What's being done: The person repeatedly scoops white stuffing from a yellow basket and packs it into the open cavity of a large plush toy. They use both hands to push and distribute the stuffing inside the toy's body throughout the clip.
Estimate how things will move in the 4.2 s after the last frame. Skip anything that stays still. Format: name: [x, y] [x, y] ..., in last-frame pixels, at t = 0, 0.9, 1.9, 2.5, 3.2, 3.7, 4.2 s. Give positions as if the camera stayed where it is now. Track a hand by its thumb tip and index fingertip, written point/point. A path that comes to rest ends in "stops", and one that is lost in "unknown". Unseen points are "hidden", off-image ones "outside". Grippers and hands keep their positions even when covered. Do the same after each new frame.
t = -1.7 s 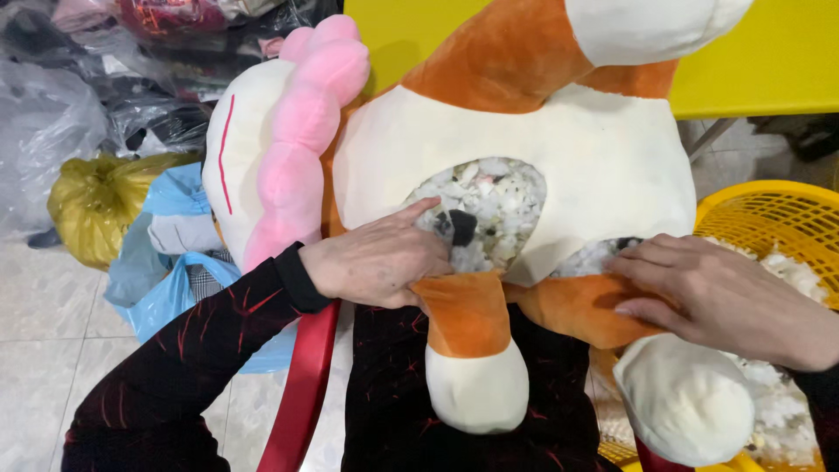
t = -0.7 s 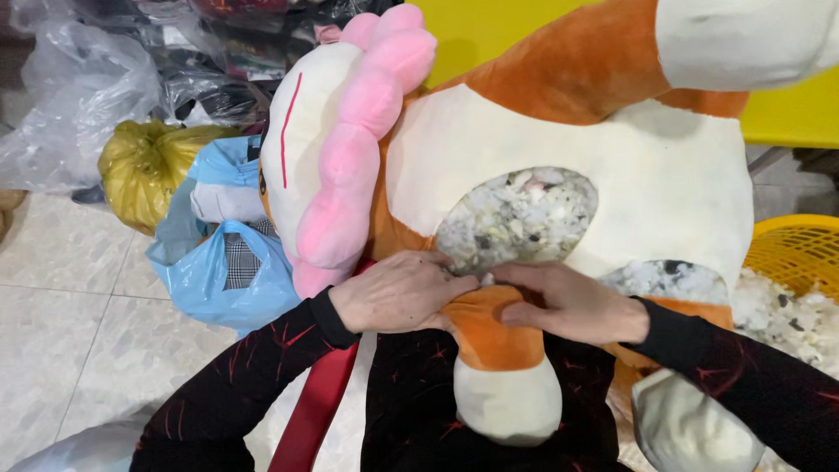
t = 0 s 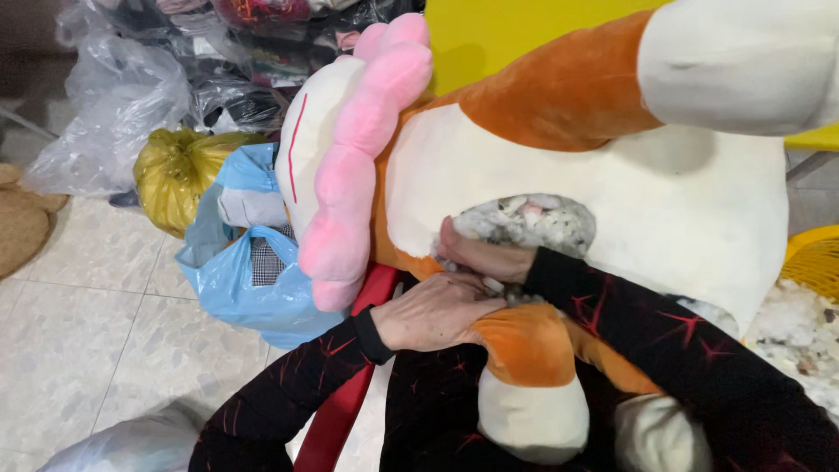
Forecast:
orange and white plush toy: [564, 199] [551, 176] [526, 186] [521, 192] [521, 167] stops
handful of white stuffing: hidden hidden hidden hidden outside [814, 463] outside
left hand: [500, 347]/[510, 307] [451, 221]/[437, 212] [536, 185]/[561, 172] [656, 217]/[674, 205] outside/[829, 452] outside/[821, 440] outside
right hand: [440, 220]/[428, 264] [555, 212]/[580, 221] [521, 248]/[544, 229] outside [825, 446]/outside [775, 465]/[791, 444] outside

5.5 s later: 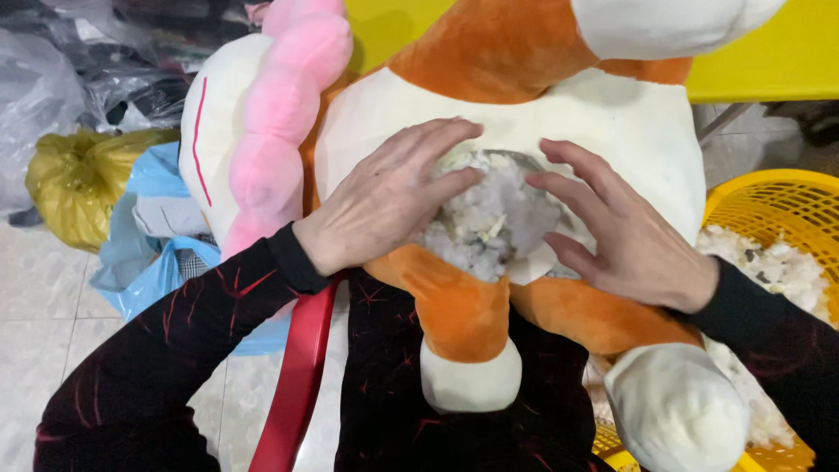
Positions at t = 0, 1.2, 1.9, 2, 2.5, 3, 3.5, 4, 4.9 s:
orange and white plush toy: [505, 164] [517, 167] [502, 142] [502, 142] [502, 142] [502, 142] [502, 142] [507, 163] [501, 162]
handful of white stuffing: hidden hidden hidden hidden [791, 390] outside [720, 179] [500, 176] [471, 189]
left hand: [431, 214]/[476, 172] [482, 243]/[482, 210] [807, 335]/outside [837, 366]/outside [828, 352]/outside outside [748, 254]/[835, 111] [488, 237]/[504, 196] [425, 227]/[463, 186]
right hand: [548, 255]/[523, 182] [517, 267]/[514, 234] outside outside [748, 385]/[769, 372] outside [689, 218]/[674, 184] [519, 219]/[517, 211] [518, 226]/[496, 203]

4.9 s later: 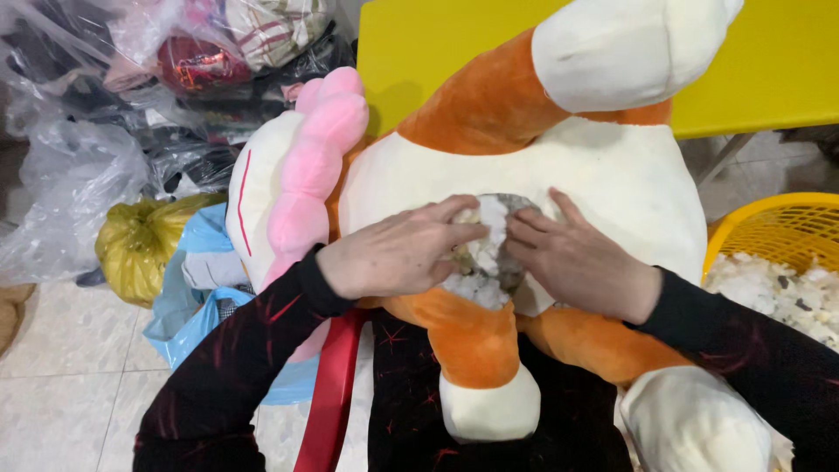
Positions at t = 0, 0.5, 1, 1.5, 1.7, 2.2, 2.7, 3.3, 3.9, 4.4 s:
orange and white plush toy: [514, 207] [517, 199] [512, 210] [516, 198] [521, 187] [526, 196] [523, 206] [539, 201] [566, 195] [566, 195]
left hand: [450, 270]/[483, 231] [445, 254]/[463, 215] [436, 253]/[462, 227] [487, 276]/[484, 223] [493, 264]/[480, 213] [485, 274]/[513, 246] [496, 270]/[475, 234] [537, 273]/[534, 257] outside outside
right hand: [535, 267]/[514, 246] [515, 239]/[506, 206] [528, 247]/[512, 227] [518, 257]/[508, 214] [535, 229]/[547, 218] [567, 294]/[533, 253] [529, 303]/[547, 253] outside [808, 405]/outside [833, 406]/outside

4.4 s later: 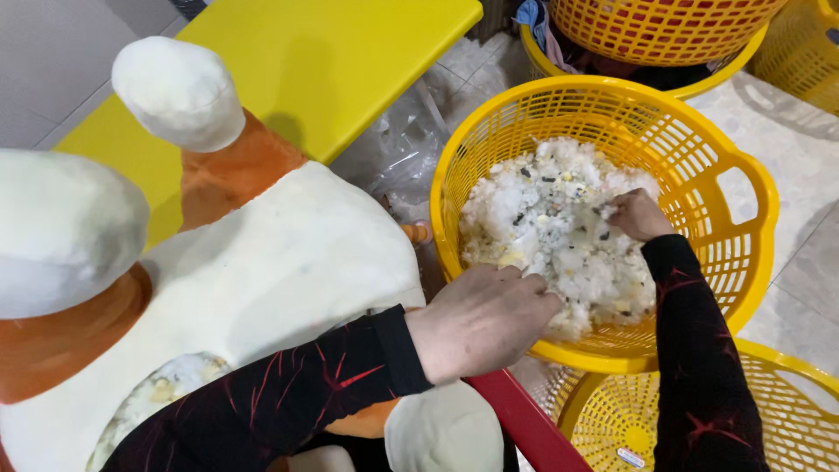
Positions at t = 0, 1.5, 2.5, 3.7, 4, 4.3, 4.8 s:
orange and white plush toy: [223, 308] [194, 365] [223, 320] [217, 345] [221, 351] [212, 322] [209, 356]
handful of white stuffing: [608, 215] outside [163, 414] hidden hidden hidden hidden
left hand: [533, 331]/[540, 316] outside [164, 458]/[126, 445] [119, 469]/outside outside outside outside
right hand: [601, 217]/[604, 204] [190, 420]/[164, 430] [199, 373]/[212, 357] [162, 420]/[95, 406] [177, 461]/outside [136, 413]/[139, 399] outside

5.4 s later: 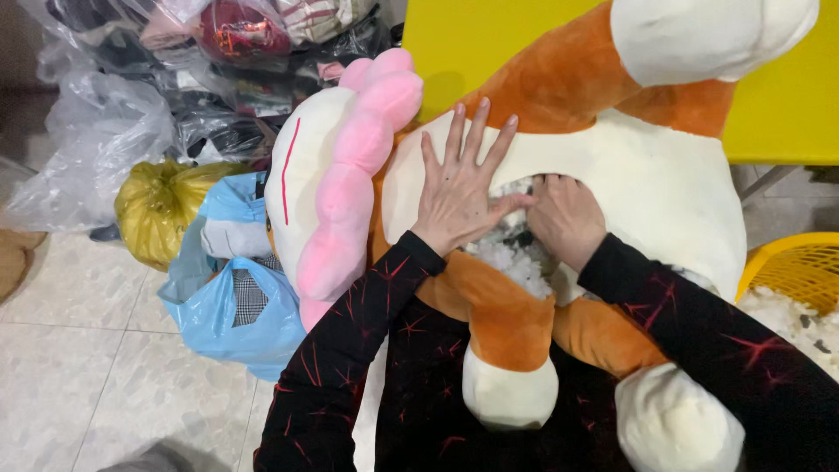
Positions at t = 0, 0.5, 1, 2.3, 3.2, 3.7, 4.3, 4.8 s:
orange and white plush toy: [553, 197] [547, 209] [545, 201] [552, 224] [530, 213] [534, 216] [541, 193] [537, 199]
left hand: [532, 202]/[511, 120] [507, 245]/[527, 219] [503, 239]/[492, 199] [556, 129]/[559, 70] [538, 196]/[519, 80] [527, 195]/[520, 83] [496, 145]/[522, 52] [492, 233]/[527, 200]
right hand: [535, 206]/[539, 185] [576, 261]/[558, 217] [545, 264]/[591, 243] [635, 141]/[654, 76] [552, 178]/[584, 135] [545, 188]/[589, 136] [550, 194]/[601, 117] [550, 256]/[542, 203]

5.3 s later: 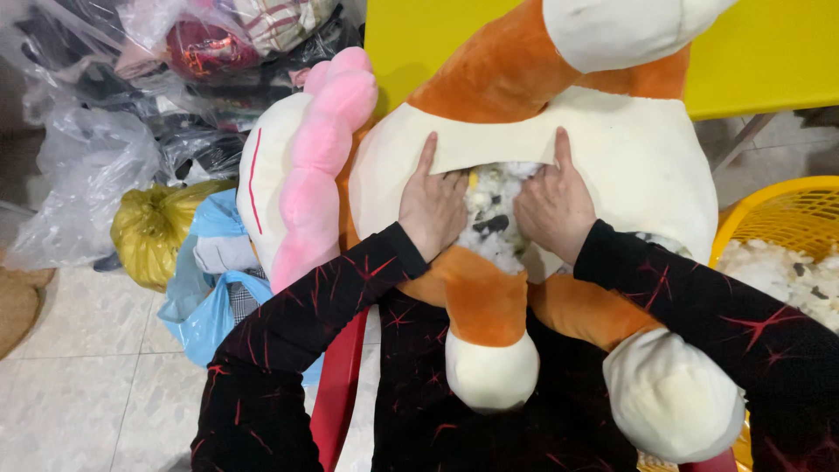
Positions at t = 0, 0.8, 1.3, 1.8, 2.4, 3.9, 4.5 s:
orange and white plush toy: [527, 177] [527, 190] [501, 171] [501, 171] [501, 171] [515, 177] [523, 182]
handful of white stuffing: hidden hidden hidden [722, 422] [828, 403] [497, 184] [494, 195]
left hand: [467, 209]/[467, 168] [552, 241]/[528, 236] outside [828, 399]/outside [833, 395]/outside [458, 221]/[486, 208] [454, 215]/[458, 207]
right hand: [529, 203]/[547, 202] outside outside [697, 382]/[689, 377] outside [517, 254]/[492, 199] [520, 217]/[537, 203]

